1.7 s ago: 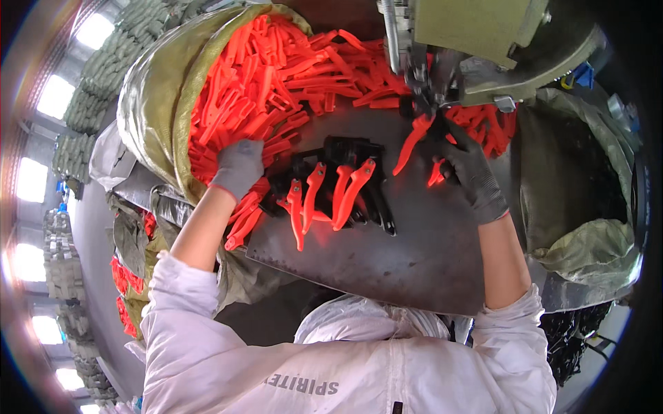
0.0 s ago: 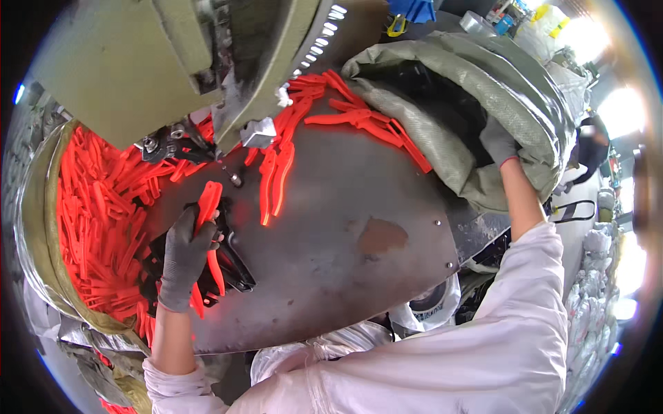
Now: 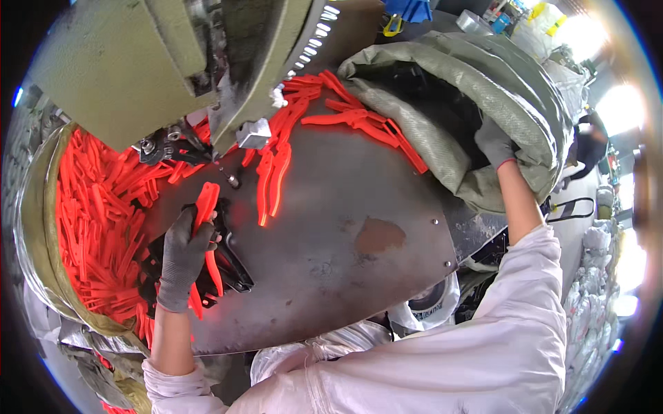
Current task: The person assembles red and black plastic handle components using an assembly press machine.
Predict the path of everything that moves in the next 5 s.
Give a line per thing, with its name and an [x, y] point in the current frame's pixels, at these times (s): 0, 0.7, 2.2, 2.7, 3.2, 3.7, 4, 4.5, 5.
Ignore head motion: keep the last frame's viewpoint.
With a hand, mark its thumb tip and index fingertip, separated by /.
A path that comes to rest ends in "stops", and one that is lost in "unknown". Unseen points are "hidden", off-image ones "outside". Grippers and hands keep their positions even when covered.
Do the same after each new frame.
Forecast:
red plastic handle: [204, 209] [204, 195] [211, 203] [228, 217] [170, 267] stops
black plastic tool body: hidden [316, 119] [240, 168] [243, 183] [156, 244] stops
red plastic handle: hidden hidden hidden [179, 215] [198, 221] [202, 206] [203, 211] [198, 212] [206, 240]
black plastic tool body: hidden hidden [317, 155] [317, 155] [314, 146] [240, 171] [238, 172] [236, 171] [248, 203]
left hand: [208, 224]/[211, 210] [211, 200]/[218, 199] [136, 250]/[133, 243] [203, 213]/[188, 206] [213, 200]/[222, 210] [217, 173]/[228, 179] [206, 188]/[211, 192] [144, 232]/[138, 217] [218, 207]/[216, 194]
right hand: [483, 125]/[487, 102] [339, 130]/[339, 98] [257, 183]/[254, 155] [261, 195]/[257, 172] [332, 145]/[316, 120] [251, 183]/[245, 150] [249, 187]/[243, 160] [251, 186]/[245, 156] [247, 199]/[240, 188]

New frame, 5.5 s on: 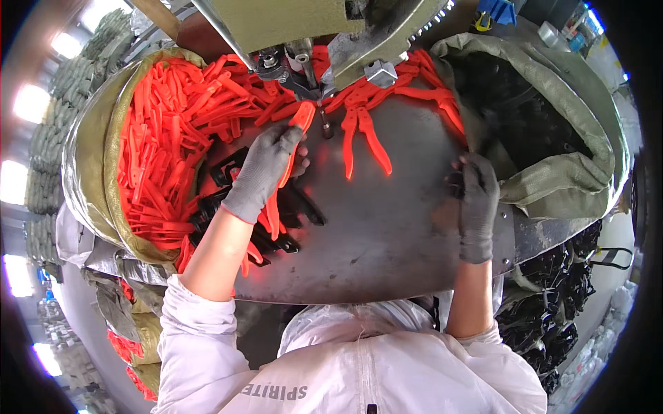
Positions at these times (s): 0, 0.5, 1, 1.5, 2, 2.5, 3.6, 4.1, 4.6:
red plastic handle: [295, 135] [307, 142] [317, 144] [319, 152] [294, 170] stops
black plastic tool body: [459, 178] [335, 122] [328, 124] [331, 135] [299, 176] [299, 176] [299, 176] [299, 176] hidden
red plastic handle: hidden hidden hidden hidden [199, 140] [330, 140] [317, 144] [323, 154] [281, 196]
black plastic tool body: hidden hidden hidden hidden hidden [440, 112] [334, 124] [339, 133] [298, 180]
red plastic handle: hidden hidden hidden hidden hidden hidden hidden [258, 130] [306, 143]
left hand: [300, 131]/[303, 140] [317, 122]/[323, 131] [203, 158]/[201, 158] [196, 154]/[190, 140] [203, 151]/[196, 130] [328, 147]/[324, 154] [217, 153]/[222, 141] [265, 147]/[251, 124] [306, 154]/[299, 149]
right hand: [466, 163]/[462, 152] [353, 145]/[351, 119] [356, 145]/[352, 117] [357, 155]/[350, 129] [441, 127]/[456, 100] [444, 131]/[444, 113] [346, 136]/[341, 113] [346, 150]/[342, 127] [476, 92]/[467, 78]

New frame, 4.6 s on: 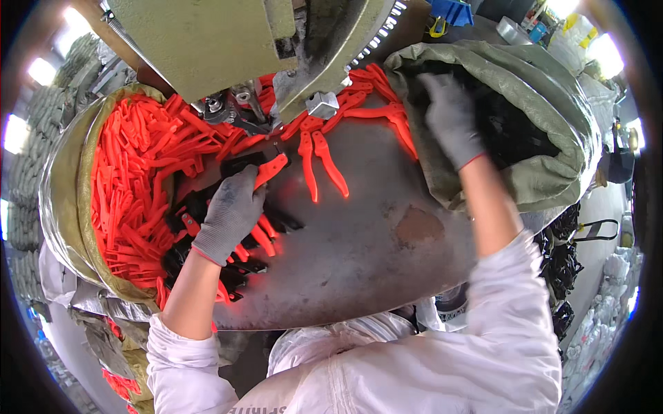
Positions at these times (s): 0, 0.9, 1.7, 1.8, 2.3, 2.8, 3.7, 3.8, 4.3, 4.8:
red plastic handle: [264, 174] [261, 170] [273, 185] [273, 186] [240, 235] stops
black plastic tool body: hidden [286, 149] [290, 159] [291, 160] [252, 220] stops
red plastic handle: hidden hidden [167, 170] [193, 166] [269, 169] [261, 169] [277, 169] [278, 167] [288, 176] [287, 179]
black plastic tool body: hidden hidden hidden hidden hidden [351, 139] [296, 143] [297, 143] [297, 151] [291, 150]
left hand: [266, 184]/[259, 179] [275, 154]/[285, 163] [169, 183]/[163, 166] [193, 179]/[186, 178] [273, 176]/[276, 179] [265, 151]/[275, 156] [124, 266]/[125, 257] [137, 303]/[135, 296] [180, 326]/[164, 316] [173, 339]/[159, 333]
right hand: [431, 101]/[422, 88] [296, 160]/[288, 137] [304, 174]/[296, 157] [303, 175]/[295, 157] [415, 139]/[417, 130] [372, 152]/[361, 124] [314, 170]/[308, 141] [314, 167]/[309, 137] [317, 171]/[309, 148] [315, 174]/[306, 152]

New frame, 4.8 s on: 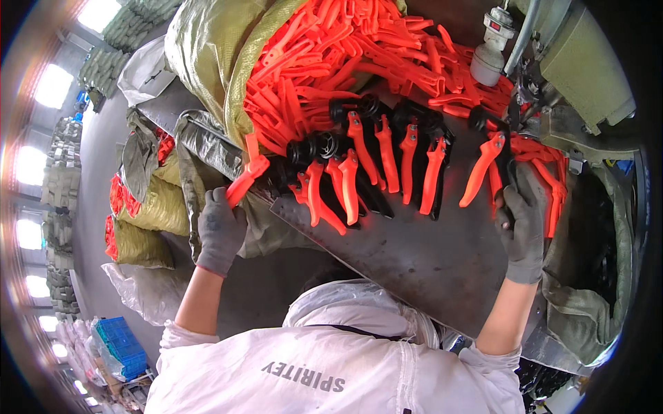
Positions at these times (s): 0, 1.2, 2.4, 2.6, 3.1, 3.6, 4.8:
bunch of red and black handle assemblies: [331, 181] [366, 138] [251, 220] [192, 225] hidden hidden hidden
red plastic handle: [246, 180] [283, 188] [283, 188] [283, 188] [283, 188] [397, 144] [477, 150]
left hand: [238, 205]/[228, 189] [345, 154]/[341, 143] [226, 269]/[215, 243] [177, 237]/[183, 223] [250, 203]/[245, 183] [388, 157]/[398, 147] [485, 145]/[480, 149]
right hand: [509, 187]/[507, 164] [412, 134]/[410, 100] [261, 220]/[252, 180] [187, 215]/[195, 186] [380, 250]/[375, 212] [559, 232]/[564, 220] [504, 165]/[506, 146]

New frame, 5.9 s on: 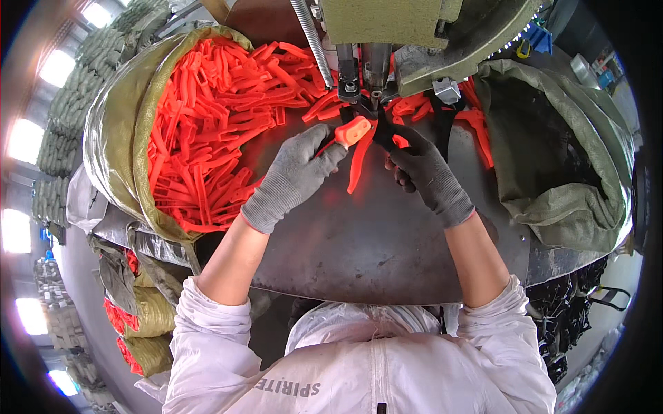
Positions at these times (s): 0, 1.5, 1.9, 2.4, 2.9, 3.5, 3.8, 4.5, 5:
red plastic handle: [358, 160] [305, 251] stops
black plastic tool body: [385, 132] [301, 246] stops
red plastic handle: [345, 135] [355, 145] [362, 151] [342, 199] [326, 226] stops
black plastic tool body: [443, 122] [382, 125] [382, 127] [379, 154] [347, 195] stops
red plastic handle: hidden [257, 186] [264, 178] [365, 139] [348, 137] [353, 135] [354, 137] [358, 145] [353, 173]
black plastic tool body: hidden hidden hidden hidden hidden [406, 121] [388, 121] [385, 127] [393, 142]
red plastic handle: hidden hidden hidden hidden hidden hidden hidden [251, 174] [407, 136]
left hand: [343, 146]/[336, 145] [264, 149]/[264, 139] [261, 186]/[254, 176] [350, 175]/[358, 144] [347, 143]/[353, 149] [365, 120]/[368, 129] [368, 125]/[372, 135] [255, 178]/[247, 166] [367, 149]/[364, 138]
right hand: [391, 152]/[389, 131] [393, 139]/[386, 123] [396, 145]/[390, 132] [405, 143]/[401, 128] [515, 142]/[516, 135] [410, 136]/[408, 111] [396, 138]/[394, 111] [397, 143]/[394, 118] [382, 154]/[381, 134]

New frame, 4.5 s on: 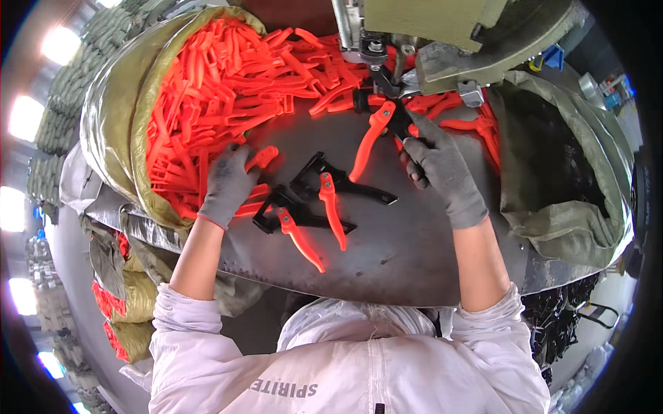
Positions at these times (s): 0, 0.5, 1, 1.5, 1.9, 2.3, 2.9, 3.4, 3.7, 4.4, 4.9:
red plastic handle: [371, 140] [365, 168] [357, 199] stops
black plastic tool body: [399, 124] [405, 141] [358, 184] [358, 184] [358, 184] [358, 184] [358, 184] [358, 184] [358, 184] hidden hidden
red plastic handle: [256, 161] [434, 135] [383, 137] [384, 129] [376, 135] [369, 138] [380, 151] [401, 142] [389, 205] stops
black plastic tool body: hidden hidden [541, 137] [436, 115] [412, 119] [400, 127] [397, 128] [432, 130] [428, 189] stops
bunch of red plastic handles: hidden hidden hidden hidden hidden hidden [247, 190] [196, 198] [220, 187] [401, 142] [351, 140]
left hand: [257, 166]/[250, 152] [381, 144]/[378, 133] [357, 143]/[360, 150] [379, 115]/[382, 127] [382, 117]/[383, 128] [369, 126]/[364, 131] [238, 209]/[240, 180] [227, 218]/[223, 199] [226, 209]/[214, 173] [398, 176]/[390, 156] [360, 161]/[356, 143]
right hand: [409, 142]/[407, 117] [393, 151]/[392, 131] [548, 152]/[544, 136] [428, 130]/[423, 108] [405, 135]/[399, 107] [405, 141]/[401, 122] [411, 145]/[406, 136] [397, 160]/[391, 132] [544, 141]/[545, 128] [548, 176]/[550, 161] [540, 158]/[532, 146]

